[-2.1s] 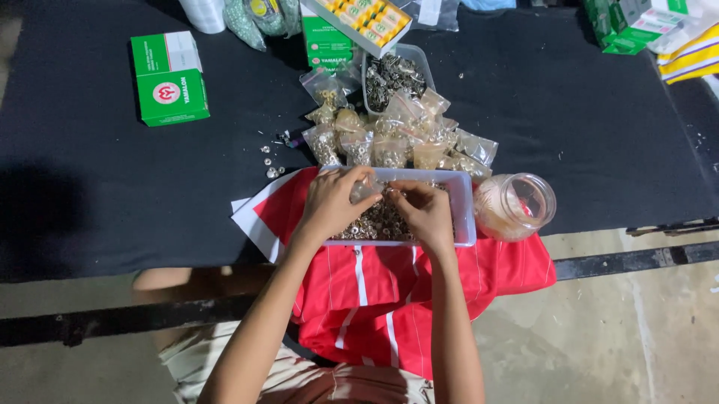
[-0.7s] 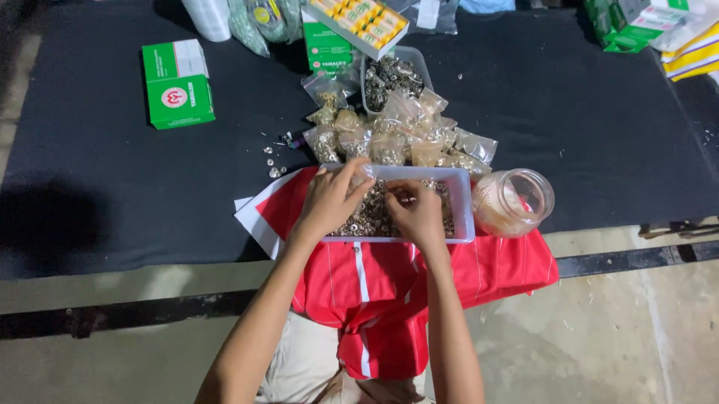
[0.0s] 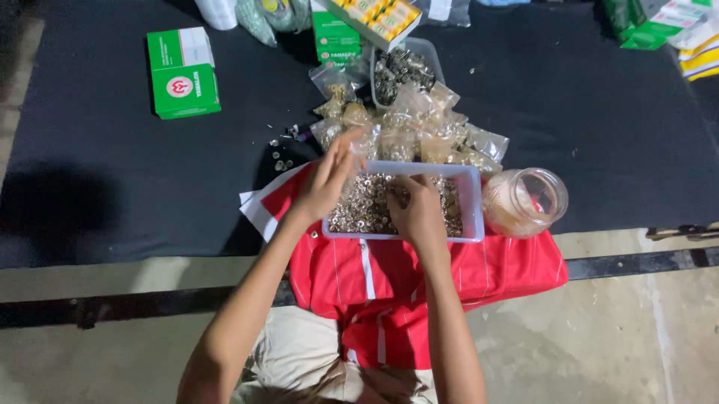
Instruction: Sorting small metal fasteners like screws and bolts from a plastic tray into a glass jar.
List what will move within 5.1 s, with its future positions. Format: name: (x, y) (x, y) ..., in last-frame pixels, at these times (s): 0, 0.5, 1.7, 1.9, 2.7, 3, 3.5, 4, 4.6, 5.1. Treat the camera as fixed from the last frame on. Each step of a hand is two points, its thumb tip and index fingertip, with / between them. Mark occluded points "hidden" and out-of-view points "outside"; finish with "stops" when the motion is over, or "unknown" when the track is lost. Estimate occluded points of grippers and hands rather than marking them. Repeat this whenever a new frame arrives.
small clear plastic zip bag: (359, 151) (371, 176) (354, 147) (355, 144) (360, 171) (362, 188) (373, 193) (335, 176) (314, 183) (352, 165)
left hand: (349, 151)/(362, 134) (392, 196)/(391, 158) (351, 156)/(358, 139) (351, 156)/(357, 138) (370, 173)/(371, 149) (376, 194)/(372, 165) (377, 205)/(382, 175) (358, 174)/(349, 155) (315, 165)/(315, 155) (361, 158)/(368, 185)
right hand: (388, 195)/(388, 184) (402, 176)/(405, 174) (345, 222)/(372, 185) (366, 209)/(372, 200) (426, 307)/(429, 303) (421, 229)/(427, 223) (395, 195)/(398, 180) (411, 198)/(410, 183) (345, 201)/(354, 187) (386, 179)/(387, 167)

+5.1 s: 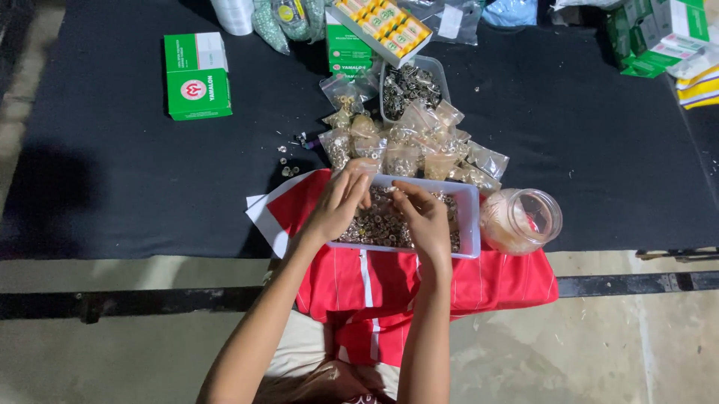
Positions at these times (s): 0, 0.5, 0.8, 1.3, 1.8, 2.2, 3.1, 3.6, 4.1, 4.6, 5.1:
small clear plastic zip bag: (361, 180) (375, 188) (377, 190) (374, 191) (374, 189) (372, 201) (370, 204) (373, 204) (350, 182) (365, 183) (375, 199)
left hand: (371, 174)/(375, 199) (381, 189)/(382, 174) (381, 195)/(380, 179) (383, 193)/(377, 179) (380, 193)/(380, 179) (389, 208)/(395, 195) (384, 206)/(393, 196) (382, 211)/(391, 189) (350, 169)/(367, 163) (376, 188)/(380, 161) (386, 203)/(394, 179)
right hand: (392, 194)/(393, 182) (403, 205)/(399, 180) (400, 203)/(401, 181) (407, 203)/(403, 181) (398, 198)/(407, 182) (393, 203)/(405, 189) (389, 207)/(391, 204) (396, 206)/(390, 195) (350, 235)/(379, 207) (373, 207)/(378, 201) (416, 217)/(422, 208)

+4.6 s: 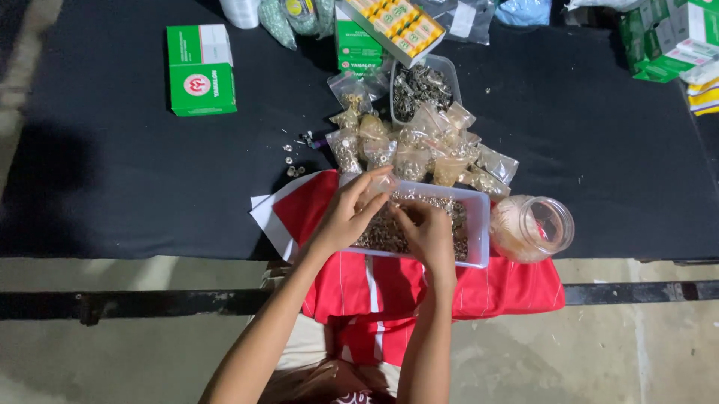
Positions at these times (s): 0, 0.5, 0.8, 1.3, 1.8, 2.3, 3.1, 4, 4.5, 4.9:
small clear plastic zip bag: (377, 189) (388, 206) (392, 214) (391, 212) (392, 210) (392, 212) (387, 206) (394, 223) (392, 245) (390, 238)
left hand: (388, 195)/(393, 166) (399, 211)/(408, 186) (406, 233)/(409, 190) (397, 226)/(399, 199) (397, 224)/(397, 198) (393, 227)/(396, 201) (398, 218)/(392, 194) (394, 233)/(402, 213) (403, 262)/(402, 232) (406, 253)/(400, 221)
right hand: (384, 212)/(388, 206) (429, 225)/(435, 216) (415, 224)/(420, 214) (414, 209)/(419, 200) (413, 219)/(420, 197) (410, 214)/(423, 197) (419, 209)/(422, 196) (422, 236)/(430, 224) (433, 321)/(438, 317) (426, 236)/(426, 221)

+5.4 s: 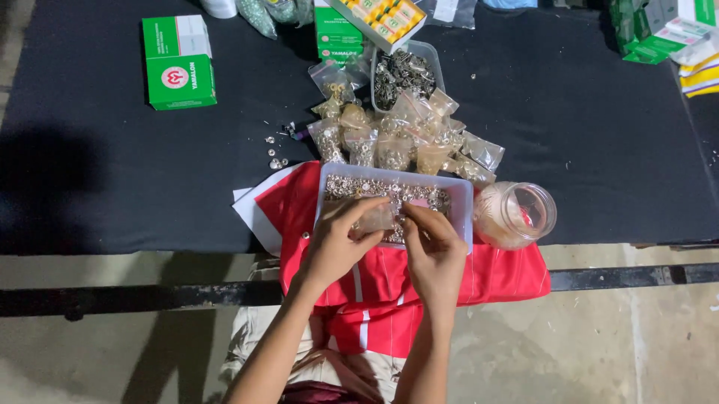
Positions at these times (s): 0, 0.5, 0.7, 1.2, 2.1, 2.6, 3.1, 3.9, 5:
small clear plastic zip bag: (376, 218) (328, 204) (312, 213) (329, 218) (374, 191) (372, 203) (372, 190) (387, 202) (392, 197)
left hand: (385, 233)/(392, 198) (328, 198)/(332, 177) (313, 212)/(317, 187) (330, 199)/(318, 176) (389, 205)/(388, 176) (391, 214)/(387, 184) (383, 203)/(378, 170) (364, 191)/(359, 169) (386, 223)/(387, 177)
right hand: (403, 220)/(406, 204) (399, 214)/(398, 197) (395, 216)/(386, 204) (361, 225)/(367, 209) (398, 190)/(403, 187) (399, 191)/(398, 188) (404, 185)/(401, 187) unknown

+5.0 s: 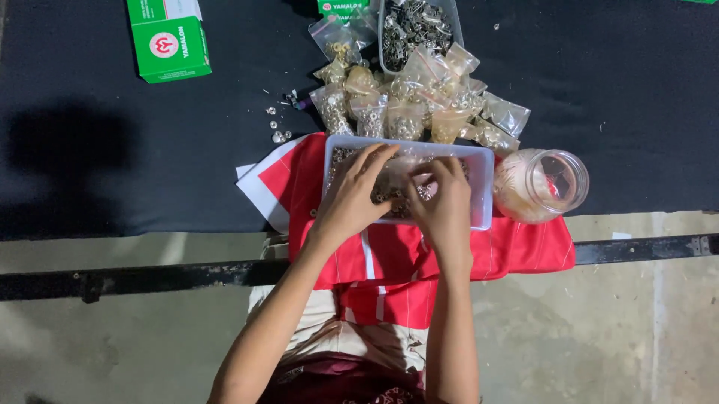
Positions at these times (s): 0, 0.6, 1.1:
small clear plastic zip bag: (402, 172) (337, 151) (376, 163)
left hand: (395, 200)/(396, 149) (350, 167)/(336, 130) (384, 170)/(382, 162)
right hand: (406, 177)/(414, 173) (360, 195)/(371, 175) (406, 168)/(393, 171)

